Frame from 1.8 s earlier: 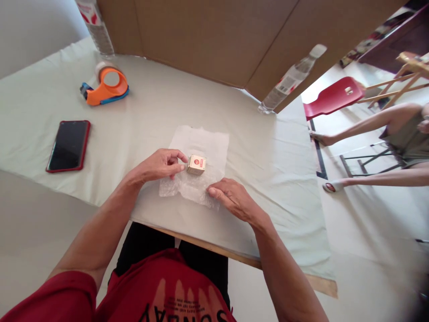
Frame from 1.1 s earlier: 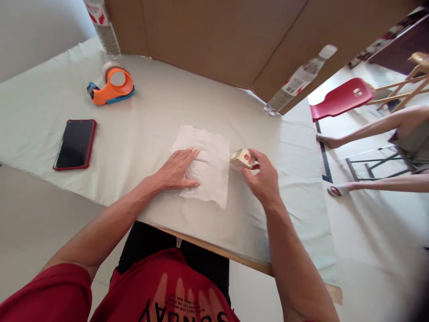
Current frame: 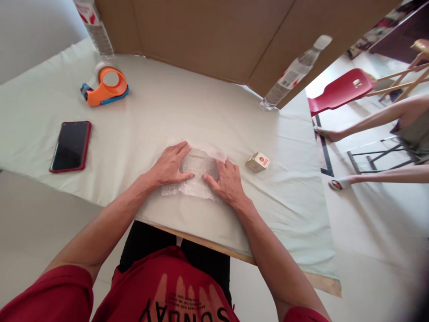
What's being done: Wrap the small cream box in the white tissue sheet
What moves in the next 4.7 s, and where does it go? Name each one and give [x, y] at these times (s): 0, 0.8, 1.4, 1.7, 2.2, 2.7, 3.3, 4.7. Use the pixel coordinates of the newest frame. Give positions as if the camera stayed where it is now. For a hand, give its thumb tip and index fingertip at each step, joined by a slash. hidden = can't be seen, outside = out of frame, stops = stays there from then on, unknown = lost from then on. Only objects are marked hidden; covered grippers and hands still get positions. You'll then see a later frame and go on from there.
small cream box with red logo: [258, 162] [257, 162] [200, 161] [197, 162] [197, 162] [198, 162] [198, 161] [199, 171]
white translucent wrapping sheet: [195, 173] [196, 164] [192, 166] [192, 166] [192, 166] [193, 163] [196, 149] [201, 154]
left hand: [191, 174]/[193, 149] [191, 177]/[194, 150] [180, 166]/[190, 143] [179, 168]/[191, 145] [178, 167]/[190, 147] [178, 165]/[192, 151] [191, 167]/[189, 164] [194, 166]/[187, 170]
right hand: [203, 174]/[208, 155] [251, 167]/[262, 152] [203, 170]/[199, 151] [202, 171]/[199, 152] [201, 171]/[201, 150] [203, 196]/[199, 189] [208, 159]/[208, 163] [208, 164]/[209, 168]

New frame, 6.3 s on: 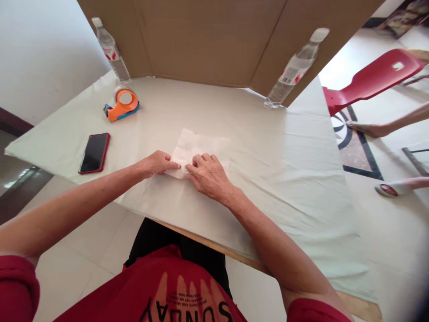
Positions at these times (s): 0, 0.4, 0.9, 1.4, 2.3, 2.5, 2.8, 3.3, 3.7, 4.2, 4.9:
white translucent wrapping sheet: [199, 152] [193, 153] [202, 153] [208, 155] [210, 163] [209, 163] [207, 161] [210, 163] [206, 163] [206, 161] [199, 159]
left hand: [180, 167]/[169, 166] [186, 169]/[182, 167] [191, 164]/[186, 164] [191, 173]/[197, 171] [194, 174]/[200, 171] [195, 175]/[201, 170] [195, 175]/[201, 170] [195, 175]/[202, 171] [198, 179]/[202, 176] [199, 178]/[203, 176] [198, 177]/[199, 168]
right hand: [190, 173]/[191, 172] [189, 174]/[190, 171] [192, 174]/[187, 154] [202, 173]/[190, 157] [216, 175]/[229, 161] [213, 171]/[230, 156] [212, 172]/[226, 155] [219, 169]/[236, 155] [212, 172]/[225, 158] [208, 168]/[221, 154] [203, 183]/[203, 158]

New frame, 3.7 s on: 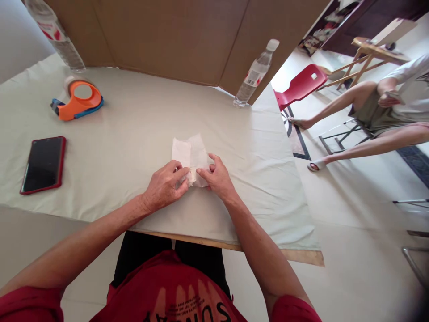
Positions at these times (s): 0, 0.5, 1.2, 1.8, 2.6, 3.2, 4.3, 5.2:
left hand: [185, 179]/[189, 175] [186, 178]/[189, 175] [185, 176]/[185, 167] [186, 175]/[189, 167] [186, 175]/[193, 167] [187, 175]/[192, 169] [187, 175]/[192, 169] [184, 173]/[182, 159]
right hand: [198, 170]/[207, 154] [195, 167]/[204, 151] [191, 182]/[188, 156] [197, 166]/[189, 150] [183, 151]/[187, 151] [182, 147]/[187, 152] [183, 144]/[186, 145] [186, 160]/[186, 160]

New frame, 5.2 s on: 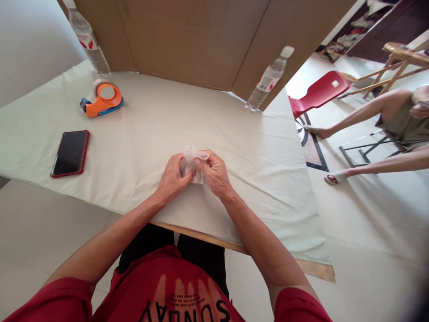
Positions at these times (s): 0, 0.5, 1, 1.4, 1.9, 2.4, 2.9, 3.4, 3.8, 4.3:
white translucent wrapping sheet: [194, 165] [195, 173] [194, 178] [192, 175] [193, 171] [192, 171] [193, 170] [191, 179] [191, 181] [192, 170]
left hand: [191, 170]/[190, 158] [192, 170]/[191, 170] [186, 187]/[190, 170] [185, 187]/[184, 175] [195, 179]/[189, 182] [195, 178]/[189, 182] [188, 177]/[189, 182] [186, 180]/[183, 171] [181, 183]/[191, 171] [189, 161]/[182, 166]
right hand: [194, 158]/[194, 157] [196, 174]/[193, 173] [198, 179]/[193, 177] [198, 174]/[193, 173] [199, 168]/[197, 173] [199, 170]/[196, 174] [200, 170]/[196, 172] [199, 183]/[191, 182] [200, 185]/[189, 179] [196, 162]/[197, 166]

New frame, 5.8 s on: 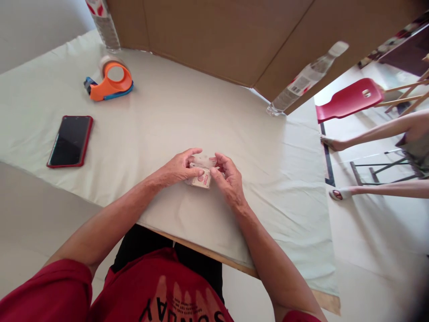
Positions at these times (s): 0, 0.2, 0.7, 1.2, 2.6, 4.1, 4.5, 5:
left hand: [204, 171]/[202, 150] [204, 172]/[203, 151] [205, 170]/[204, 155] [199, 167]/[202, 155] [196, 166]/[199, 166] [196, 167]/[198, 163] [190, 157]/[191, 156] [197, 179]/[204, 157]
right hand: [212, 167]/[213, 154] [208, 162]/[205, 158] [205, 164]/[201, 168] [202, 173]/[198, 167] [200, 183]/[198, 175] [218, 168]/[211, 166] [218, 169]/[212, 170] [206, 169]/[202, 168]

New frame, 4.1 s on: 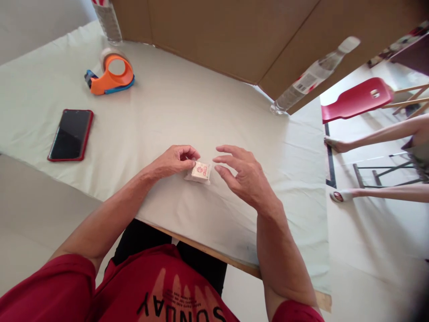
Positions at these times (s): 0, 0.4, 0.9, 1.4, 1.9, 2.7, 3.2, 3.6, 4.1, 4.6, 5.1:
small cream box with red logo: [201, 171] [201, 172] [200, 170] [199, 170] [203, 176] [189, 190] [193, 182] [195, 178] [197, 176] [202, 170] [202, 170]
white translucent wrapping sheet: [199, 173] [199, 174] [200, 171] [199, 170] [205, 170] [197, 175] [202, 165] [204, 162] [206, 159] stops
left hand: [196, 165]/[198, 161] [190, 155]/[191, 154] [197, 177]/[204, 155] [195, 178]/[207, 146] [204, 186]/[212, 146] [200, 158]/[195, 163] [195, 149]/[190, 154] [199, 154]/[190, 151] [185, 152]/[186, 149] [188, 148]/[188, 139] [194, 172]/[198, 159]
right hand: [218, 167]/[211, 165] [218, 168]/[211, 168] [205, 168]/[202, 166] [207, 162]/[203, 167] [219, 154]/[216, 158] [225, 151]/[227, 156] [218, 154]/[215, 161] [213, 154]/[214, 155] [223, 148]/[218, 151] [235, 147]/[236, 140] [220, 183]/[213, 170]

